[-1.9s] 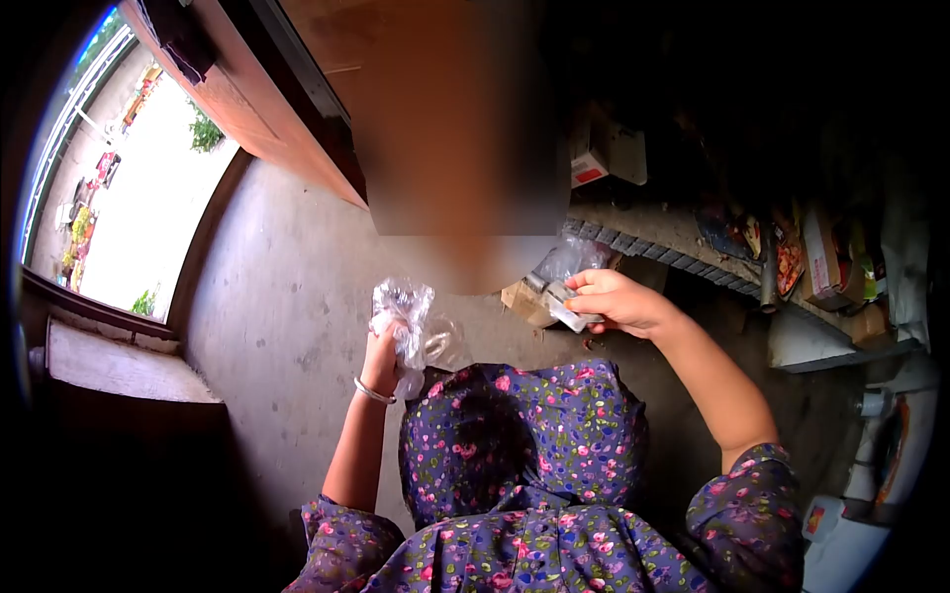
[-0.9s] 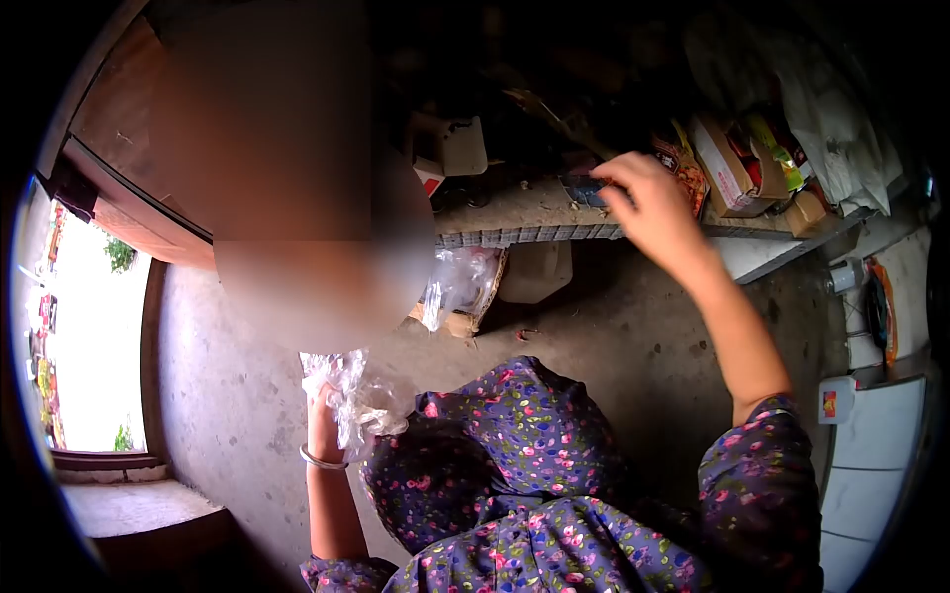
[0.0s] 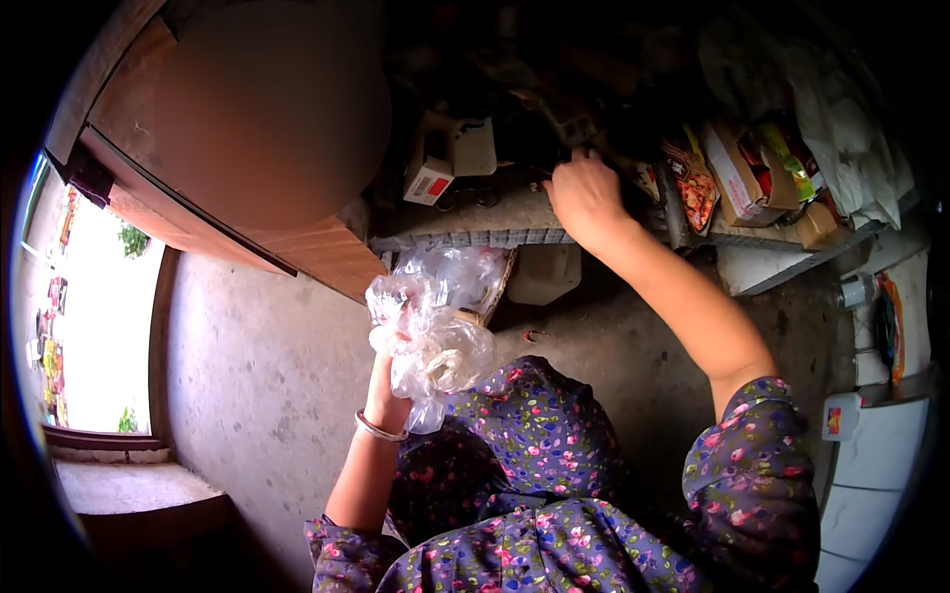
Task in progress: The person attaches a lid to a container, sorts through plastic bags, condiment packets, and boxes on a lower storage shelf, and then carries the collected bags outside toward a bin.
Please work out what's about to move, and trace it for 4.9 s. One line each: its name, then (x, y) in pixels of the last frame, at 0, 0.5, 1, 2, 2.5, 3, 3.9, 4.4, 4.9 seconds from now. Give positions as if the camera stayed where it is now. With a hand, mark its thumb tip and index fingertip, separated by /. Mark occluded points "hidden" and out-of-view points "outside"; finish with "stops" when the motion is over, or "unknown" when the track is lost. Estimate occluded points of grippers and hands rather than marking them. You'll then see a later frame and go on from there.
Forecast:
bunch of crumpled clear plastic bags: (427, 341) (464, 339) (479, 326) (467, 268) (489, 242) (450, 269) (437, 298) (429, 318) (407, 345)
small brown scrap: (536, 187) (536, 187) (518, 193) (495, 252) hidden hidden hidden hidden hidden
metal-handled kitchen knife: (672, 211) (672, 211) (672, 211) (672, 211) (672, 211) (689, 215) (728, 226) (424, 187) hidden
left hand: (394, 337)/(421, 324) (437, 324)/(447, 321) (459, 315)/(464, 312) (420, 252)/(469, 236) (446, 260)/(480, 247) (424, 267)/(459, 256) (407, 299)/(435, 291) (397, 321)/(425, 311) (376, 349)/(400, 334)
right hand: (552, 185)/(569, 178) (542, 195)/(560, 188) (535, 193)/(539, 185) (514, 248)/(494, 241) (488, 276)/(466, 243) (634, 222)/(652, 185) (755, 243)/(721, 216) (417, 148)/(412, 163) (349, 114)/(354, 126)

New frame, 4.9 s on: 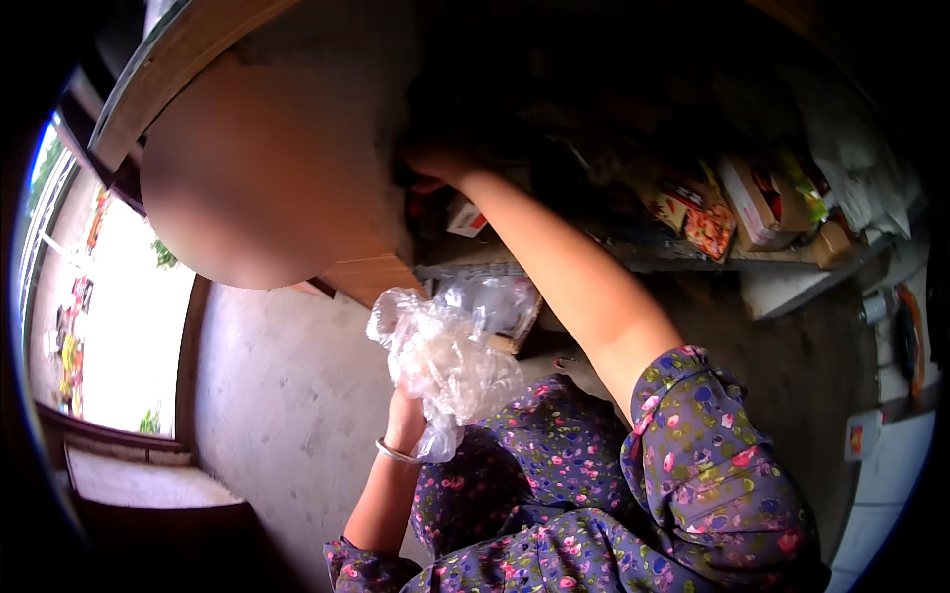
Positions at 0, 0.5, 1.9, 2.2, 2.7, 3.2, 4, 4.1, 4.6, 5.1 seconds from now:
bunch of crumpled clear plastic bags: (445, 360) (451, 358) (424, 380) (448, 369) (441, 372) (446, 376) (432, 385) (432, 388) (436, 386) (413, 400)
left hand: (417, 363)/(438, 351) (428, 358)/(448, 348) (402, 381)/(416, 367) (426, 368)/(439, 354) (419, 373)/(429, 361) (423, 378)/(429, 362) (408, 388)/(419, 375) (407, 390)/(418, 378) (415, 391)/(426, 378) (397, 401)/(409, 389)
right hand: (393, 149)/(397, 160) (662, 132)/(665, 121) (436, 163)/(443, 165) (575, 108)/(578, 99) (609, 92)/(610, 68) (528, 69)/(542, 40) (541, 62)/(544, 36) (559, 60)/(558, 36) (549, 77)/(545, 47) (549, 70)/(541, 50)

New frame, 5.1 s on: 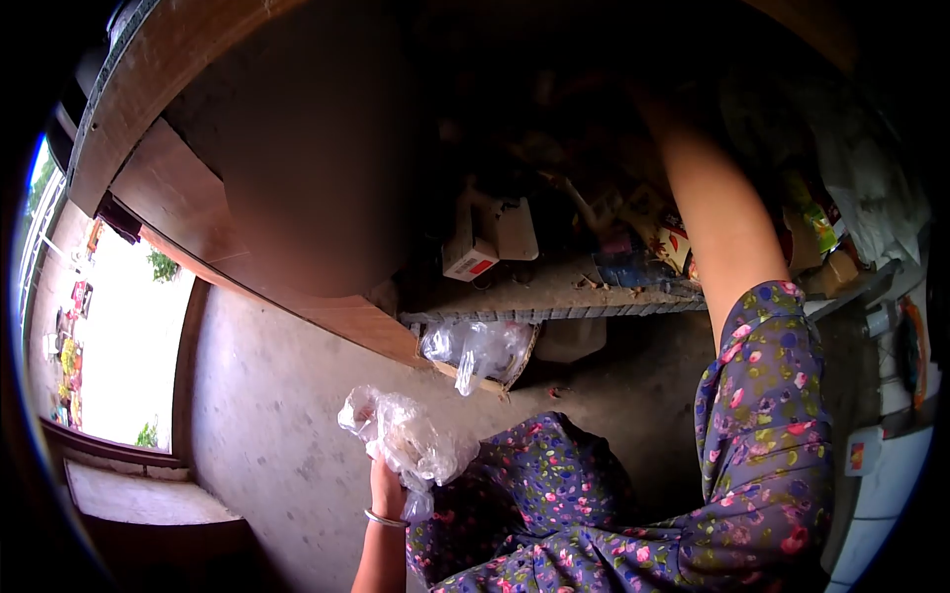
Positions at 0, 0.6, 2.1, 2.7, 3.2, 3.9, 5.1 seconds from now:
bunch of crumpled clear plastic bags: (407, 440) (426, 438) (439, 441) (440, 430) (451, 422) (574, 382) (554, 276)
clear labeled zip bag of dried spices: hidden hidden hidden (620, 181) (621, 187) (604, 257) (628, 256)
left hand: (391, 442)/(402, 429) (402, 441)/(417, 427) (416, 447)/(427, 429) (416, 434)/(431, 419) (430, 424)/(435, 404) (539, 380)/(584, 340) (586, 294)/(599, 278)
right hand: (547, 94)/(540, 71) (551, 169)/(554, 136) (551, 140)/(558, 125) (667, 124)/(651, 136) (658, 186)/(649, 147) (636, 284)/(633, 241) (662, 252)/(672, 243)

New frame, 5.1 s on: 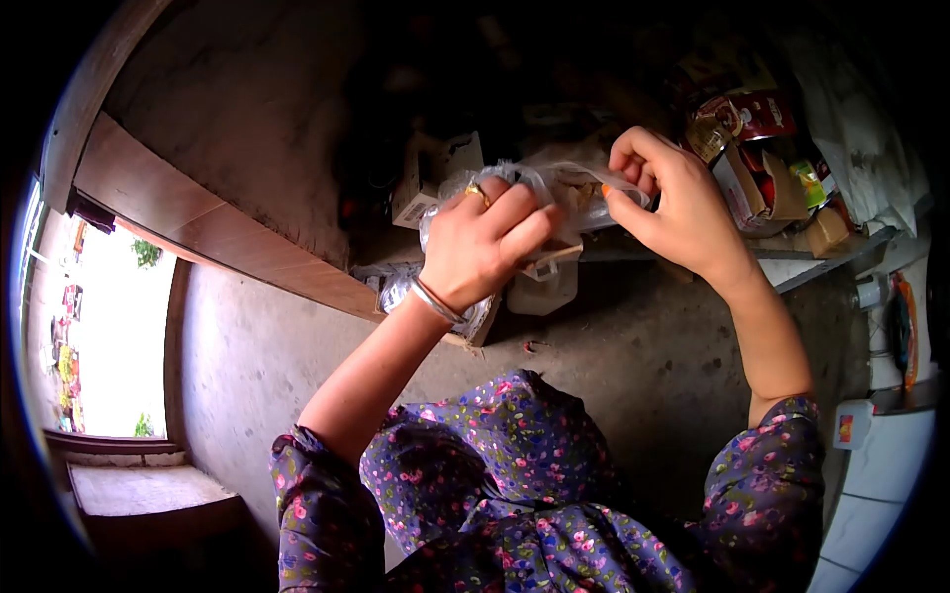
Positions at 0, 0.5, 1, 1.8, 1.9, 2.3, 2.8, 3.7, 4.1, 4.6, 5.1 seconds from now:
bunch of crumpled clear plastic bags: (497, 215) (489, 241) (511, 228) (441, 312) (433, 309) (460, 240) (494, 178) (464, 162) (462, 161) (466, 164) (501, 321)
clear labeled zip bag of dried spices: (579, 190) (573, 213) (569, 158) (554, 147) (554, 150) (558, 157) (567, 171) (560, 166) (555, 158) (557, 160) (620, 179)
left hand: (535, 234)/(547, 216) (539, 277)/(557, 265) (509, 209)/(491, 146) (416, 297)/(412, 277) (413, 294)/(409, 264) (451, 211)/(438, 160) (491, 124)/(500, 89) (460, 119)/(464, 85) (454, 118)/(454, 85) (464, 124)/(457, 94) (466, 296)/(482, 272)
right hand: (618, 185)/(629, 175) (625, 211)/(633, 200) (577, 159)/(571, 128) (582, 111)/(573, 97) (570, 104)/(567, 92) (572, 103)/(570, 100) (559, 110)/(544, 88) (562, 96)/(556, 87) (583, 91)/(584, 81) (585, 99)/(584, 83) (686, 141)/(663, 134)

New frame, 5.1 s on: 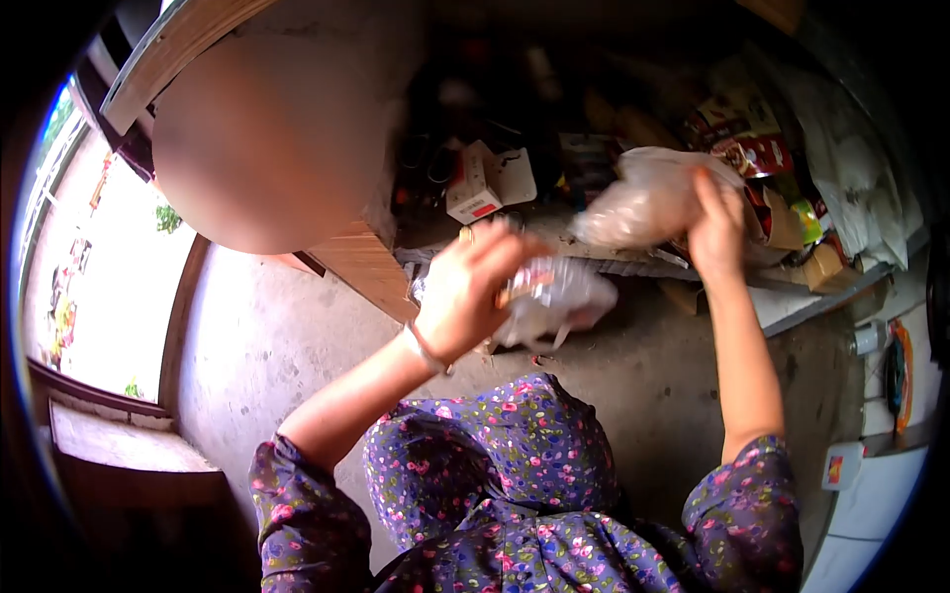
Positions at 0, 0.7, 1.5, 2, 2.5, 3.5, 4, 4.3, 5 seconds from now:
bunch of crumpled clear plastic bags: (552, 296) (472, 385) (448, 382) (453, 392) (470, 384) (469, 401) (448, 406) (435, 413) (444, 410)
small open white box with red label: (484, 182) (484, 182) (484, 182) (484, 182) (484, 182) (505, 169) (564, 121) (553, 151) (569, 130)
blue lighter with yellow nozzle: hidden hidden hidden hidden (607, 188) (556, 220) stops
left hand: (524, 274)/(544, 251) (455, 365)/(458, 347) (432, 361)/(435, 346) (434, 376)/(436, 361) (451, 368)/(451, 351) (452, 387)/(454, 373) (426, 391)/(423, 379) (411, 400)/(406, 387) (422, 398)/(416, 387)

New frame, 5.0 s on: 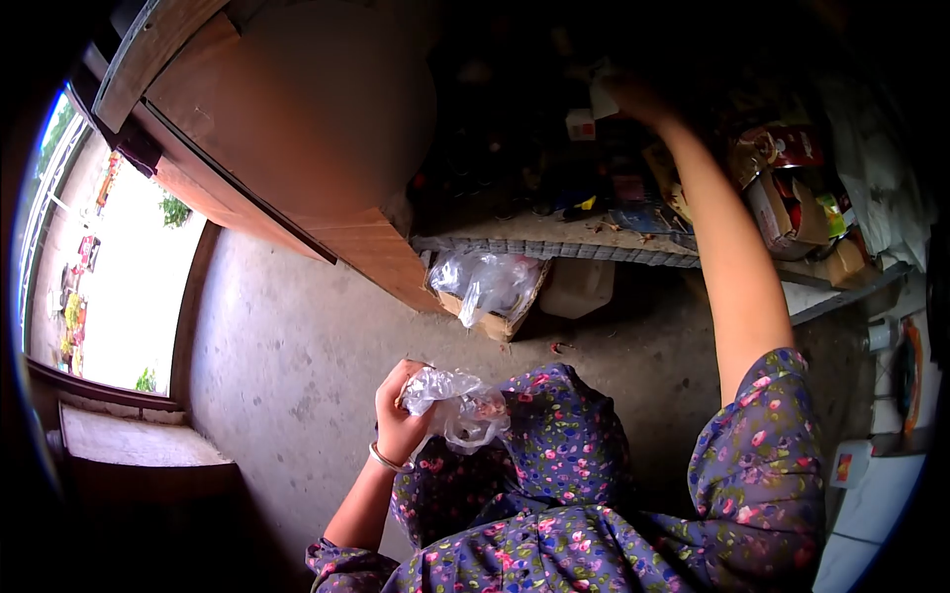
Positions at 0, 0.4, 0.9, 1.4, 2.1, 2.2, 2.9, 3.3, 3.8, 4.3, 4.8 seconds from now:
bunch of crumpled clear plastic bags: (459, 405) (468, 396) (496, 393) (488, 369) (500, 366) (500, 366) (483, 381) (484, 374) (482, 381) (491, 376) (491, 379)
tan and red seasoning packet with food picture: (671, 193) (671, 193) (671, 193) (671, 193) (671, 193) (671, 193) (671, 193) (696, 196) (705, 135) (670, 138) (563, 146)
small open white box with red label: (588, 110) (561, 132) (571, 132) (571, 132) (571, 132) (571, 132) (571, 132) (571, 132) (571, 132) (571, 132) hidden
slim yellowish plastic case: hidden hidden hidden (637, 189) (640, 215) (634, 215) (535, 203) (491, 200) stops
left hand: (436, 392)/(430, 381) (442, 380)/(441, 368) (478, 377)/(474, 365) (469, 347)/(467, 330) (478, 343)/(479, 327) (478, 345)/(479, 327) (459, 359)/(457, 344) (463, 353)/(459, 340) (458, 362)/(455, 344) (469, 355)/(466, 338) (468, 359)/(467, 343)
right hand: (592, 88)/(595, 85) (587, 87)/(576, 104) (584, 162)/(589, 141) (668, 199)/(645, 192) (679, 201)/(663, 193) (672, 200)/(658, 193) (470, 219)/(468, 212) (674, 208)/(691, 188) (717, 152)/(710, 152) (657, 191)/(659, 182) (653, 150)/(675, 135)

